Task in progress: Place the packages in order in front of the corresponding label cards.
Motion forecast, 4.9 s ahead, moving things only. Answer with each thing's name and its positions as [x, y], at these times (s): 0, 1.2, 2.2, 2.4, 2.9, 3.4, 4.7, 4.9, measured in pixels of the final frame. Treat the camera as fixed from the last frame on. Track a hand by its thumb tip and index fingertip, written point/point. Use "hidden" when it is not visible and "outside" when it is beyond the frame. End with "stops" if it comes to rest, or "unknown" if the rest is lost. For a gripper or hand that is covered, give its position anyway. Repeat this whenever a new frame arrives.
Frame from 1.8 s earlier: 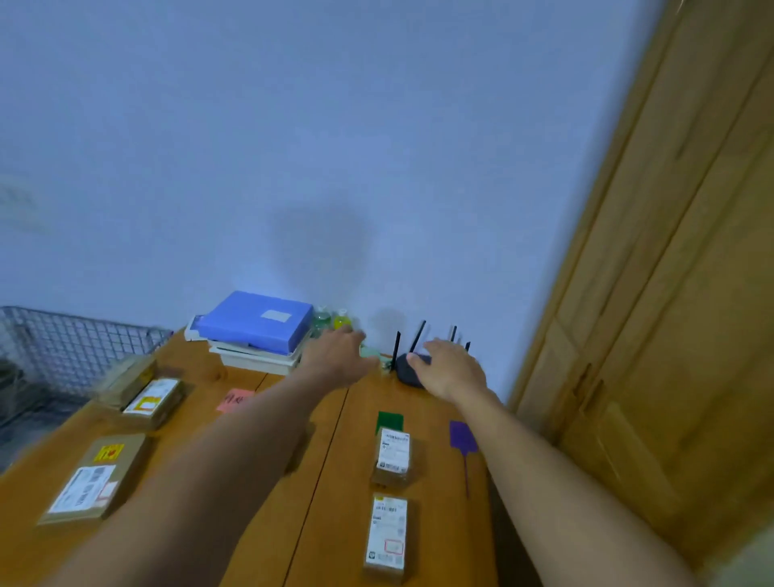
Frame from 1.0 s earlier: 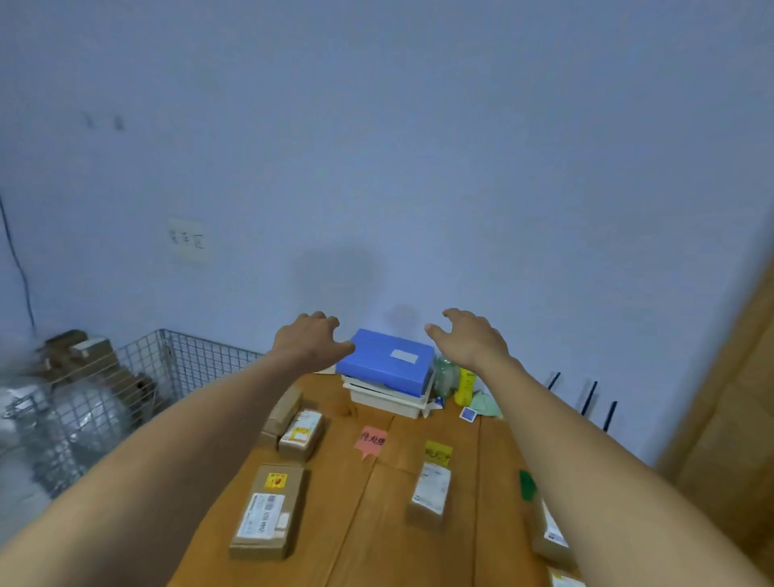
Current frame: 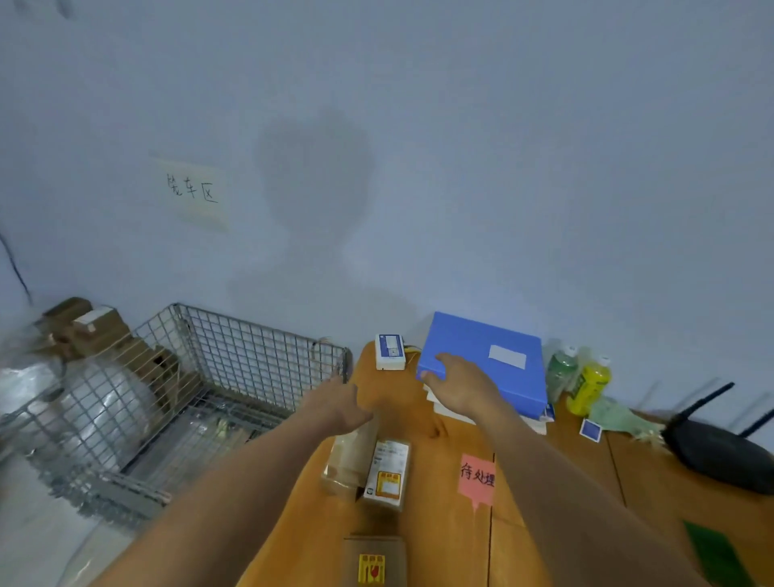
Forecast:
small cardboard box with white label and fragile sticker on its side: [352, 453] [358, 387] [345, 292] [375, 298] [493, 330] [578, 431] [473, 544] [480, 547]
left hand: [375, 410]/[353, 390] [344, 392]/[353, 397] [327, 298]/[321, 279] [340, 303]/[352, 284] [459, 347]/[459, 328] [553, 469]/[559, 433] [465, 566]/[456, 538] [463, 558]/[449, 533]
right hand: [423, 368]/[438, 350] [373, 398]/[386, 402] [356, 314]/[366, 315] [387, 322]/[392, 325] [525, 364]/[525, 352] [617, 480]/[617, 458] [493, 583]/[493, 559] [505, 569]/[504, 549]

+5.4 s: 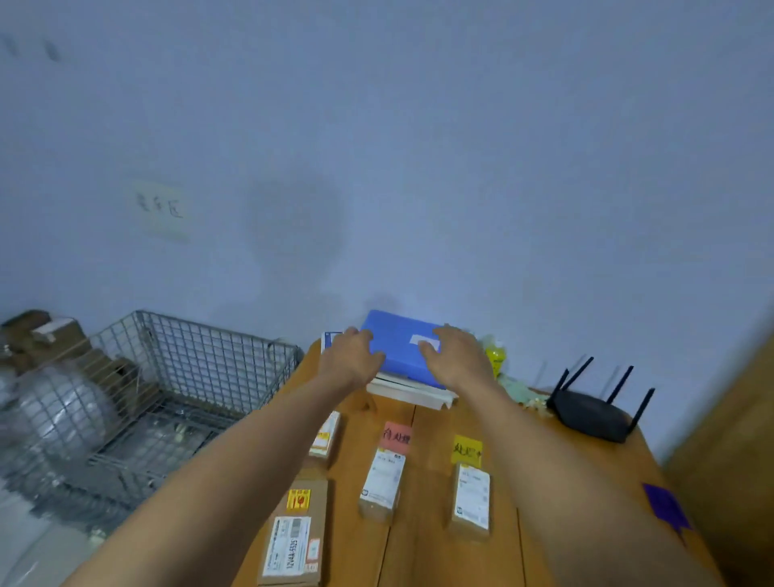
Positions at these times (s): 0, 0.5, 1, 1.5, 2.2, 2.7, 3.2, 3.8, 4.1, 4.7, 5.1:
small box with yellow-orange sticker on its white label: [325, 437] [325, 437] [325, 437] [325, 437] [324, 429] [338, 373] [352, 289] [452, 337] [515, 394] [528, 492] [488, 583]
left hand: [378, 349]/[369, 334] [338, 311]/[328, 295] [264, 313]/[262, 305] [299, 376]/[295, 384] [314, 436]/[309, 429] [310, 388]/[320, 380] [317, 305]/[326, 281] [409, 358]/[417, 325] [479, 421]/[481, 390] [509, 541]/[519, 502] outside
right hand: [424, 341]/[436, 328] [381, 278]/[399, 264] [300, 297]/[322, 287] [311, 355]/[329, 351] [324, 445]/[321, 444] [335, 389]/[341, 374] [351, 314]/[362, 296] [454, 370]/[476, 346] [534, 433]/[548, 417] [563, 546]/[569, 523] outside

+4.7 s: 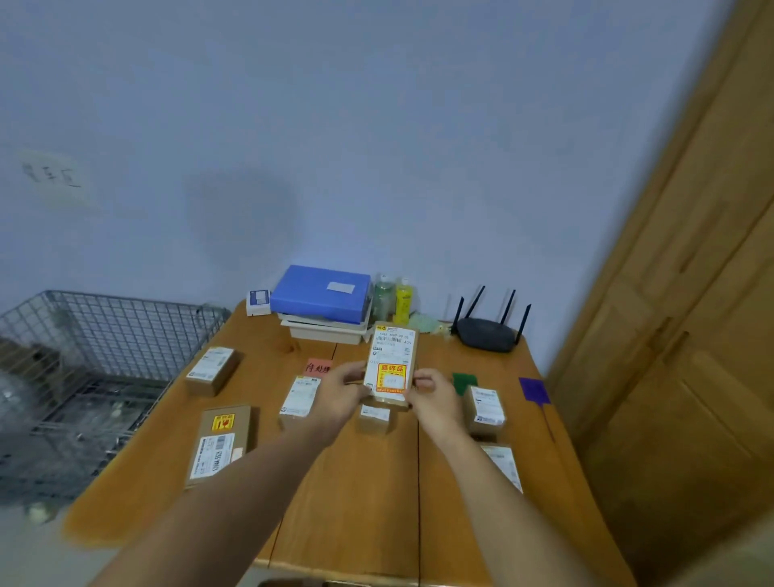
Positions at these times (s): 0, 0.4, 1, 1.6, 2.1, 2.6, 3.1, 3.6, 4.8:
small box with yellow-orange sticker on its white label: [391, 364] [379, 447] [374, 468] stops
flat wide cardboard box with barcode label and fragile sticker: [219, 445] [219, 445] [219, 445] [219, 445] [219, 445] [219, 445] [219, 445] [219, 444] [210, 251]
left hand: [367, 393]/[377, 367] [359, 471]/[365, 452] [363, 484]/[365, 466] [360, 455]/[360, 446] [374, 296]/[362, 290] [284, 260]/[279, 255] [177, 282]/[182, 286] [191, 431]/[190, 439] [163, 278]/[158, 259]
right hand: [405, 389]/[411, 375] [389, 469]/[395, 453] [385, 487]/[391, 470] [385, 460]/[387, 450] [403, 288]/[418, 277] [325, 251]/[350, 230] [220, 274]/[256, 265] [216, 436]/[224, 443] [181, 303]/[213, 286]

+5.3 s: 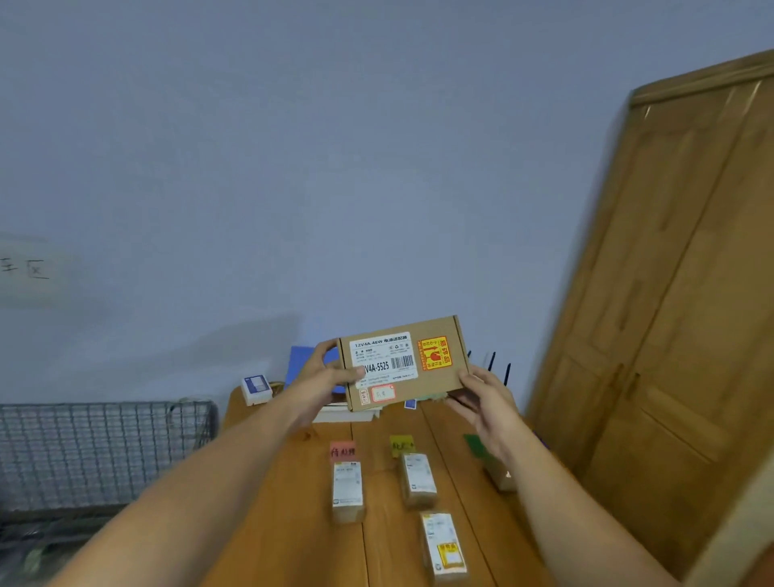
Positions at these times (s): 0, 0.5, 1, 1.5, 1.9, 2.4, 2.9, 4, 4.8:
flat wide cardboard box with barcode label and fragile sticker: [403, 362] [529, 371] [612, 380] [629, 395] [584, 439] [564, 463] stops
left hand: [366, 374]/[346, 344] [491, 367]/[472, 363] [580, 388]/[552, 366] [604, 404]/[595, 393] [569, 448]/[560, 446] [556, 473]/[540, 471] [566, 404]/[548, 397] [481, 341]/[446, 334] [227, 388]/[191, 382]
right hand: [458, 378]/[457, 372] [583, 397]/[582, 388] [655, 399]/[653, 401] [663, 410]/[664, 410] [614, 446]/[616, 444] [596, 474]/[591, 470] [598, 398]/[591, 396] [512, 315]/[499, 300] [296, 346]/[300, 332]

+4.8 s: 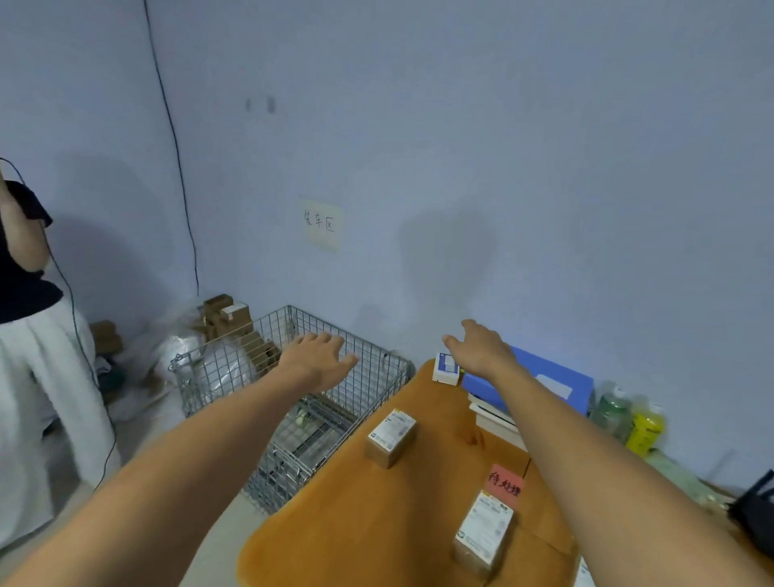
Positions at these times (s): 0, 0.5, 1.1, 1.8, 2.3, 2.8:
small cardboard box with plain white shipping label: [392, 436] [392, 436] [395, 433] [462, 317] [540, 364] [501, 522]
left hand: [358, 351]/[341, 334] [384, 371]/[375, 361] [377, 434]/[384, 428] [427, 338]/[435, 316] [484, 402]/[491, 368] [463, 569]/[473, 536]
right hand: [445, 333]/[464, 319] [421, 365]/[438, 363] [389, 446]/[394, 446] [463, 347]/[474, 334] [559, 430]/[569, 418] outside/[520, 567]

